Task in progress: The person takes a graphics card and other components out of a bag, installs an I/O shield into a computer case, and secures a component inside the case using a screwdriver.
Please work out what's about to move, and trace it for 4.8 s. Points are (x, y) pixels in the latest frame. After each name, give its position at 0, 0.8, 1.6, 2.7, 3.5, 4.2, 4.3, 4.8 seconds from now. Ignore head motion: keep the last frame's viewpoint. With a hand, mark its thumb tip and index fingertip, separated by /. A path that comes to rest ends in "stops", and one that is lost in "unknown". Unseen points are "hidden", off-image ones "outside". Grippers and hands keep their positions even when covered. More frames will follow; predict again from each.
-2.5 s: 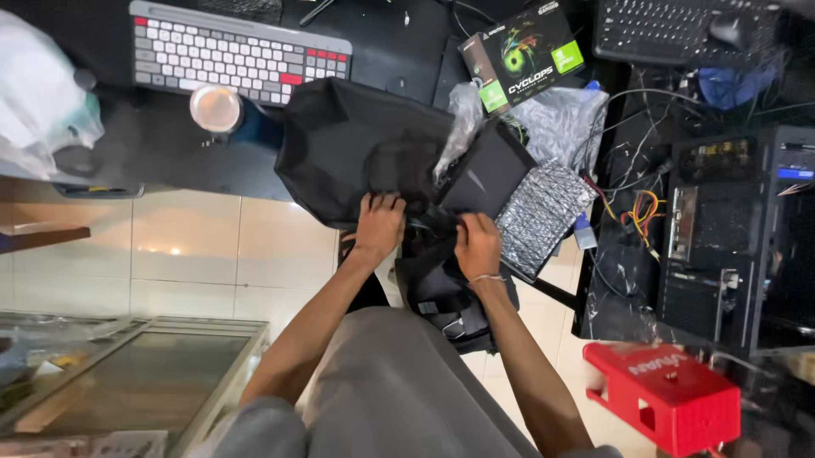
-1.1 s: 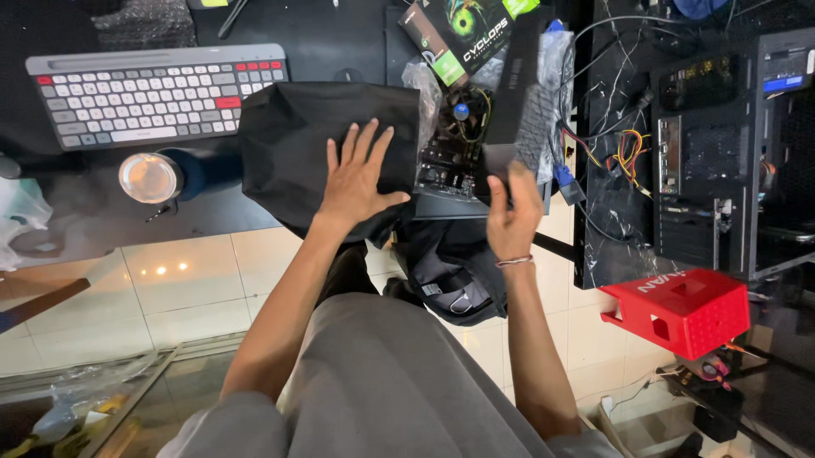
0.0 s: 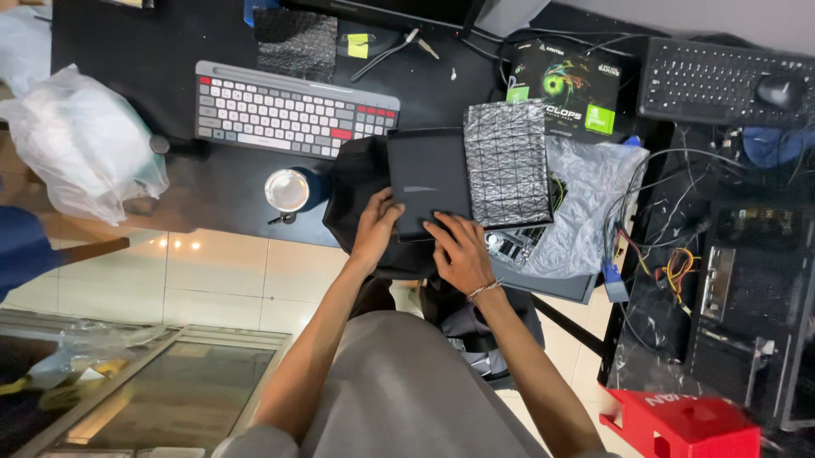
open black box with silver bubble pouch: (465, 176) (450, 187) stops
black and green Cyclops graphics card box: (564, 87) (564, 87) (564, 87) (560, 89) (442, 145) (441, 131) stops
left hand: (402, 204)/(397, 190) (514, 275)/(520, 268) (565, 273)/(579, 258) (545, 107)/(517, 79) (425, 167)/(404, 130) (568, 234)/(568, 228) (571, 281)/(574, 276) outside
right hand: (439, 239)/(424, 224) (529, 287)/(541, 271) (515, 304)/(518, 279) (596, 128)/(603, 125) (545, 153)/(540, 151) (574, 236)/(579, 231) (578, 271)/(583, 264) outside/(682, 453)

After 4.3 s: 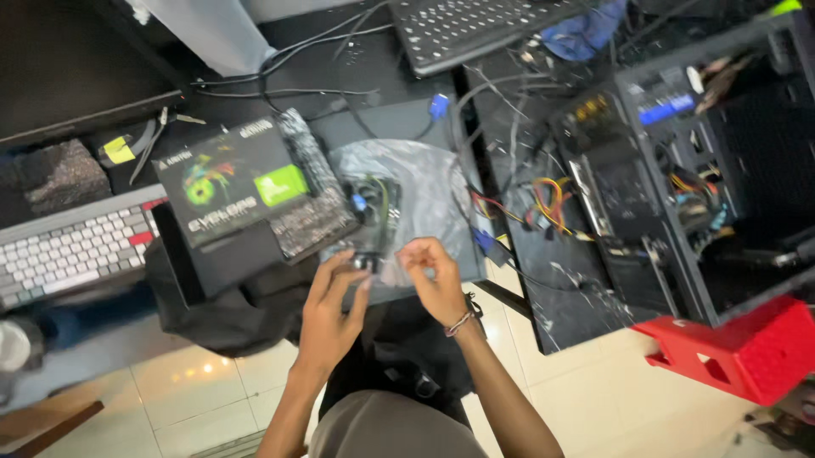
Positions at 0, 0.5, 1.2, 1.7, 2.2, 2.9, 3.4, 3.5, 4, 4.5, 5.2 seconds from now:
left hand: (366, 282)/(369, 275) outside (693, 355)/(682, 323) (709, 284)/(672, 257) (705, 280)/(660, 268) (717, 285)/(677, 267) (652, 280)/(638, 267) (649, 278)/(635, 268) (649, 281)/(648, 272) (651, 276)/(648, 268) (657, 276)/(649, 263)
right hand: (404, 260)/(405, 250) (664, 431)/(634, 402) (812, 388)/(783, 347) outside/(799, 251) (789, 237)/(757, 206) (781, 250)/(737, 219) (770, 262)/(728, 232) (764, 266)/(722, 239) (719, 273)/(690, 251) (710, 264)/(688, 243) (704, 262)/(679, 246)

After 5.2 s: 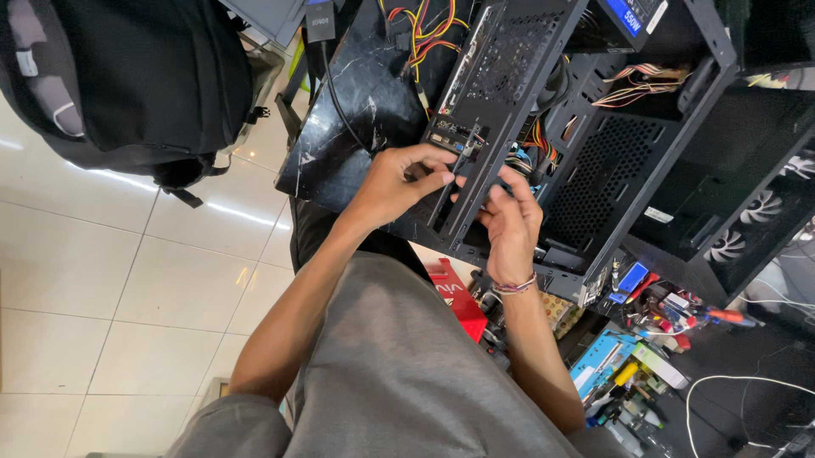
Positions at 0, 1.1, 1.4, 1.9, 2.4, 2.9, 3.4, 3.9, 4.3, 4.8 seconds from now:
left hand: (448, 178)/(454, 159) (439, 219)/(434, 149) (440, 228)/(423, 149) (428, 234)/(423, 151) (438, 231)/(434, 156) (546, 266)/(547, 260) (657, 418)/(631, 421) (622, 375)/(596, 377) (671, 383)/(639, 381) (624, 324)/(623, 320)
right hand: (496, 190)/(491, 164) (492, 185)/(482, 168) (492, 184)/(485, 163) (489, 183)/(484, 162) (491, 188)/(489, 170) (555, 237)/(555, 227) (645, 355)/(626, 335) (676, 394)/(659, 382) (674, 371)/(662, 347) (632, 324)/(625, 313)

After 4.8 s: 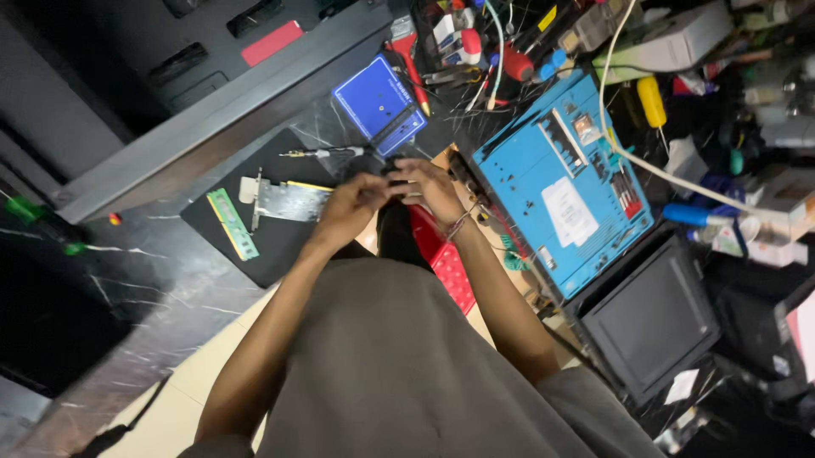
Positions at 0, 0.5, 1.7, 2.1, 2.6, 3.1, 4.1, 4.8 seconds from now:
small flat black rectangular plate: (368, 173) (368, 173) (368, 173) (368, 173) (368, 173) (383, 180) (485, 202) (499, 204)
left hand: (389, 194)/(391, 183) (474, 174)/(472, 163) (488, 174)/(487, 162) (435, 212)/(433, 200) (398, 203)/(396, 194) (392, 218)/(400, 199) (483, 215)/(481, 206) (493, 213)/(493, 207)
right hand: (408, 171)/(397, 163) (470, 158)/(461, 147) (505, 212)/(495, 200) (472, 227)/(462, 215) (457, 244)/(445, 235) (421, 204)/(407, 205) (506, 225)/(506, 215) (523, 224)/(533, 216)

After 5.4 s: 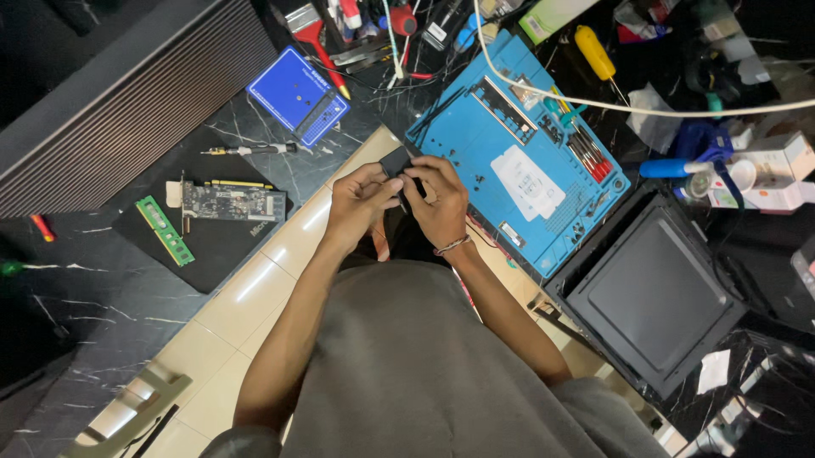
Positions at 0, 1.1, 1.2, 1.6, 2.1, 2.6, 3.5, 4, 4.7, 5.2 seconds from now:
small flat black rectangular plate: (401, 170) (321, 112) (305, 120) (241, 186) (76, 309) (15, 351) outside outside outside outside
left hand: (398, 183)/(395, 172) (317, 122)/(305, 115) (299, 127)/(286, 121) (203, 206)/(191, 198) (32, 359)/(19, 349) outside outside outside outside outside
right hand: (405, 174)/(407, 168) (307, 103)/(307, 97) (286, 113)/(281, 108) (176, 199)/(170, 197) (2, 361)/outside outside outside outside outside outside

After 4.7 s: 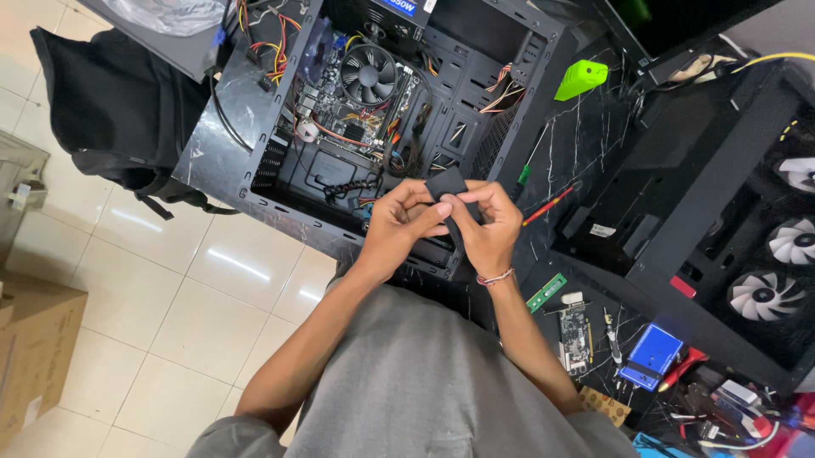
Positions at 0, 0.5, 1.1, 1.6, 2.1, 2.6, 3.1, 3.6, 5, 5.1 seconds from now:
small flat black rectangular plate: (450, 191) (446, 194) (476, 203) (535, 246) (583, 318) (585, 369) (615, 352) (637, 340) stops
left hand: (445, 207)/(444, 193) (443, 210)/(442, 194) (474, 223)/(470, 205) (535, 267)/(530, 249) (578, 326)/(575, 311) (586, 380)/(580, 365) (625, 392)/(618, 374) (657, 413)/(647, 421) outside outside
right hand: (451, 198)/(460, 197) (451, 206)/(459, 199) (487, 217)/(486, 210) (549, 264)/(560, 255) (598, 334)/(609, 331) (590, 385)/(613, 381) (618, 381)/(636, 374) (643, 384)/(653, 372) outside outside

